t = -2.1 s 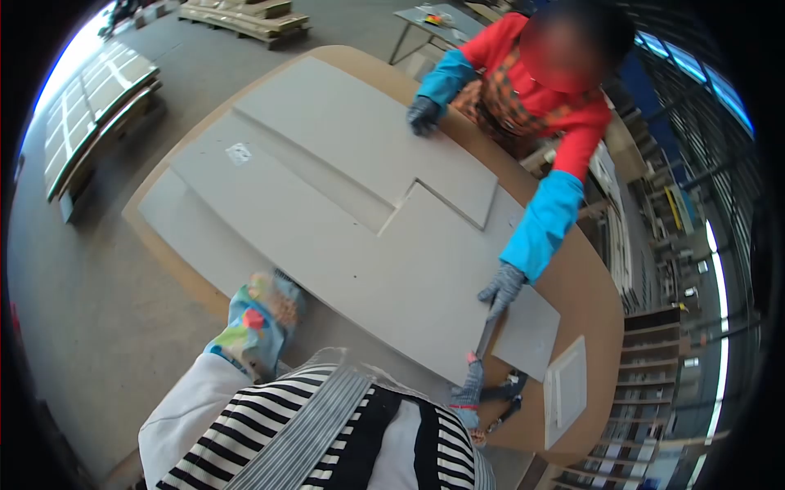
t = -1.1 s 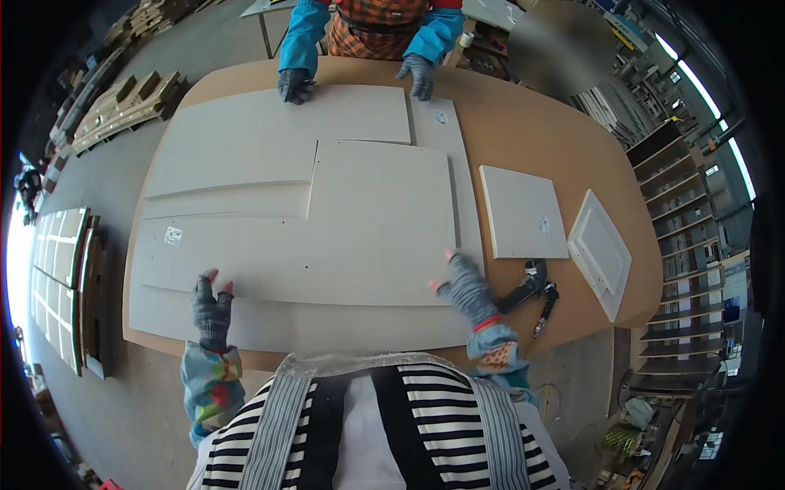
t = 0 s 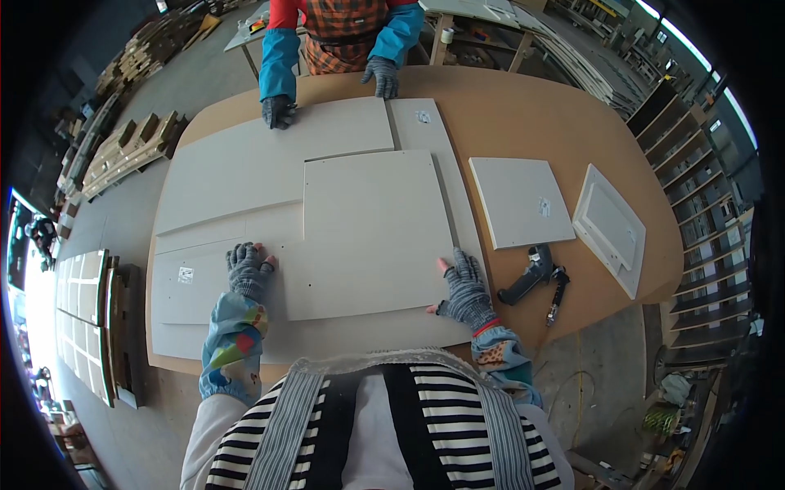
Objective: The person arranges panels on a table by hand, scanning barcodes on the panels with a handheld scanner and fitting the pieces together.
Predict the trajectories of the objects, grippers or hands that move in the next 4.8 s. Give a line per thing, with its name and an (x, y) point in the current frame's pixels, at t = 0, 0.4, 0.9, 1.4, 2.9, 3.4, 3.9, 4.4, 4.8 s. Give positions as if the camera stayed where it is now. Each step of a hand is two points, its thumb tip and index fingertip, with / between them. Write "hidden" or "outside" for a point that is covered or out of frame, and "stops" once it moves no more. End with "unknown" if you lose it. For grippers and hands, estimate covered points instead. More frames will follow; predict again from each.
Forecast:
L-shaped light gray panel: (315, 263) (317, 266) (318, 261) (312, 259) (300, 265) (297, 276) (325, 267) (326, 261) (326, 261)
left hand: (272, 260)/(258, 246) (271, 267)/(256, 248) (303, 322)/(290, 281) (275, 313)/(257, 290) (268, 309)/(251, 290) (266, 312)/(248, 291) (235, 367)/(212, 348) (199, 334)/(176, 325) (170, 303)/(161, 304)

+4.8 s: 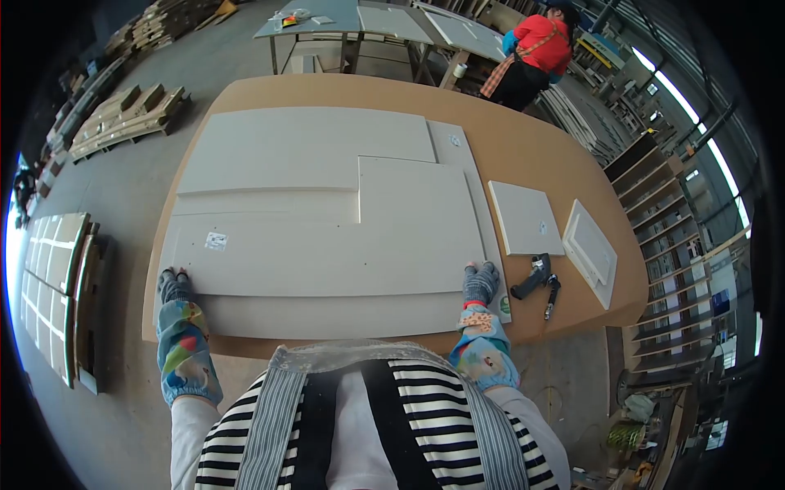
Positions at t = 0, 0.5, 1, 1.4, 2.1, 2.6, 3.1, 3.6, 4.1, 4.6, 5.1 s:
L-shaped light gray panel: (362, 249) (361, 252) (362, 250) (358, 247) (362, 247) (372, 298) (364, 285) (556, 252) (584, 244) (462, 271) (283, 304)
left hand: (182, 270)/(169, 270) (179, 270)/(170, 271) (182, 270)/(167, 267) (183, 277)/(168, 271) (185, 276)/(169, 269) (178, 341)/(169, 335) (93, 321)/(100, 306) (444, 255)/(431, 254) (473, 283)/(468, 295) (260, 296)/(277, 306) (158, 305)/(162, 316)
right hand: (471, 264)/(487, 265) (468, 264)/(488, 264) (469, 265)/(488, 263) (469, 265)/(484, 261) (472, 267)/(484, 262) (480, 307)/(494, 298) (375, 352)/(380, 301) (607, 285)/(618, 273) (646, 266)/(645, 258) (609, 305)/(594, 281) (402, 329)/(398, 319)

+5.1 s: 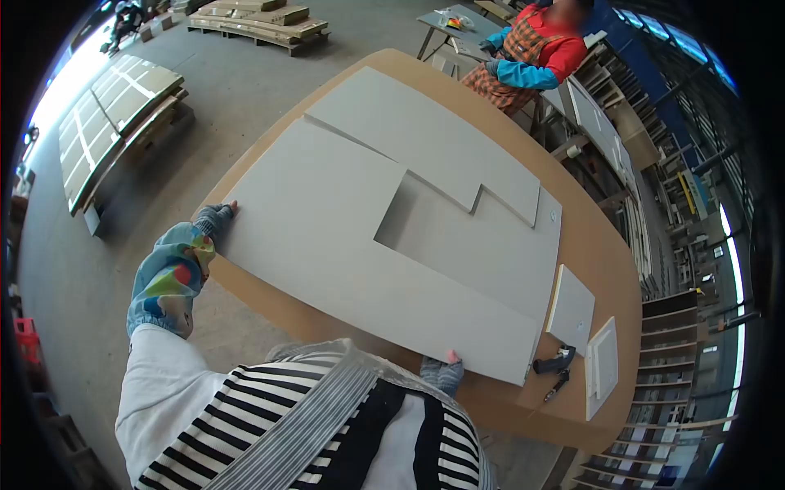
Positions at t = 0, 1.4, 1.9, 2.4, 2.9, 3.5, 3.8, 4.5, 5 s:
L-shaped light gray panel: (356, 272) (351, 257) (344, 256) (347, 262) (343, 262) (346, 259) (333, 261) (361, 259) (448, 192)
left hand: (236, 202)/(230, 214) (242, 197)/(234, 180) (317, 135)/(310, 121) (308, 123)/(293, 121) (301, 123)/(287, 127) (219, 207)/(216, 206) (272, 262)/(258, 221) (318, 281)/(345, 273) (414, 160)/(420, 144)
right hand: (454, 350)/(452, 339) (488, 365)/(505, 367) (490, 366)/(507, 366) (491, 369)/(506, 367) (486, 371)/(504, 371) (494, 364)/(508, 366) (490, 371)/(498, 376) (501, 389)/(494, 391) (573, 365)/(569, 358)

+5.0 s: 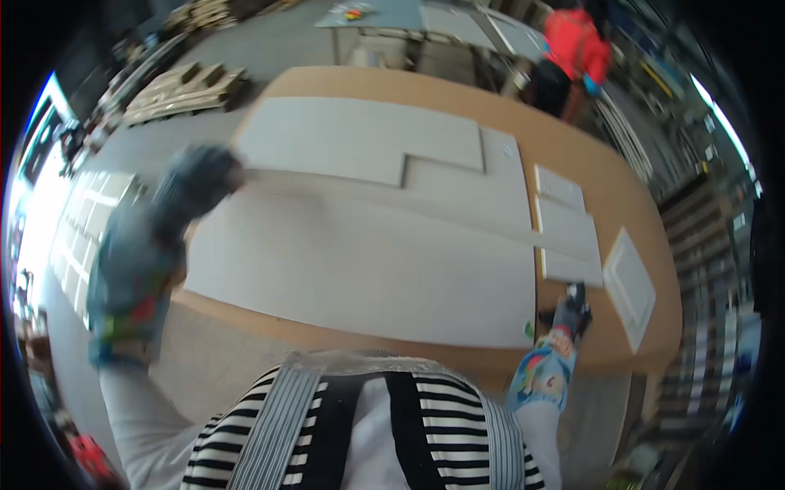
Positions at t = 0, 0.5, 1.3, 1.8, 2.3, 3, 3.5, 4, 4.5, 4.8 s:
L-shaped light gray panel: (288, 190) (296, 111) (283, 118) (255, 229) (290, 282) (310, 282) (292, 280) stops
black handheld barcode scanner: (574, 306) (569, 300) (490, 199) (560, 330) (536, 368) (494, 331) (506, 344) (496, 310) (453, 250) (447, 239)
left hand: (238, 182)/(235, 167) (280, 76)/(285, 50) (272, 82)/(276, 64) (260, 273)/(265, 259) (247, 329)/(246, 289) (195, 264)/(182, 261) (196, 248)/(186, 248) (279, 315)/(289, 282) (278, 299)/(287, 280) (282, 300)/(294, 286)
right hand: (586, 302)/(581, 295) (561, 305)/(561, 285) (486, 192)/(481, 201) (569, 320)/(560, 317) (537, 355)/(528, 360) (485, 320)/(487, 320) (501, 334)/(497, 338) (477, 310)/(485, 310) (446, 242)/(458, 201) (388, 119)/(398, 108)

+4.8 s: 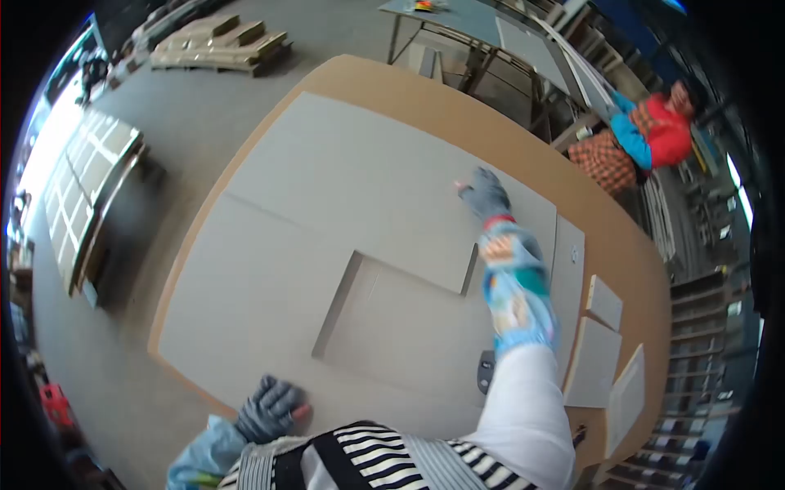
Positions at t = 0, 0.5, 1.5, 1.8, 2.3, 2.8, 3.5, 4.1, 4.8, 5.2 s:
light gray panel with shallow stepped notch: (399, 190) (385, 199) (329, 222) (319, 338) (372, 335) (373, 326) (391, 317) (339, 321) (339, 319) (356, 315)
black handheld barcode scanner: (486, 372) (486, 372) (486, 372) hidden hidden hidden (543, 406) (396, 424) (437, 310) (548, 411)
left hand: (291, 421)/(307, 412) (292, 417)/(305, 404) (286, 434)/(290, 408) (209, 367)/(257, 348) (232, 352)/(254, 349) (225, 345)/(256, 338) (222, 348)/(255, 335) (247, 364)/(271, 357) (247, 367)/(273, 362) (244, 359)/(263, 357)
right hand: (460, 184)/(476, 169) (422, 125)/(435, 132) (376, 185)/(398, 126) (297, 413)/(295, 397) (537, 444)/(546, 437) (495, 384)/(507, 374) (528, 404)/(538, 394) (396, 438)/(390, 414) (414, 335)/(433, 312) (533, 422)/(560, 415)

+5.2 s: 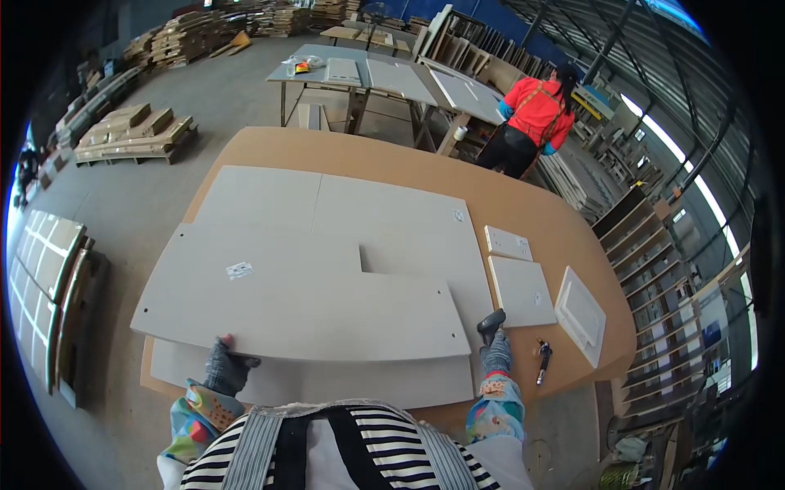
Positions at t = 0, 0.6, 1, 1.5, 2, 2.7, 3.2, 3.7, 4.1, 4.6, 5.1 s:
light gray panel with shallow stepped notch: (300, 294) (294, 257) (298, 187) (311, 202) (316, 219) (304, 222) (295, 218) (296, 211) (314, 207) stops
left hand: (226, 332)/(240, 332) (200, 258)/(217, 273) (220, 319)/(208, 304) (240, 336)/(222, 316) (240, 335)/(223, 313) (238, 333)/(218, 314) (191, 227)/(180, 231) (182, 234)/(170, 241) (186, 233)/(173, 231) (231, 243)/(222, 226) (356, 351)/(360, 328)
right hand: (484, 343)/(505, 327) (324, 302)/(318, 267) (332, 149)/(335, 133) (319, 131)/(338, 138) (309, 157)/(314, 157) (291, 170)/(304, 162) (292, 167)/(303, 162) (291, 163)/(303, 163) (298, 221)/(307, 210) outside (489, 388)/(503, 385)

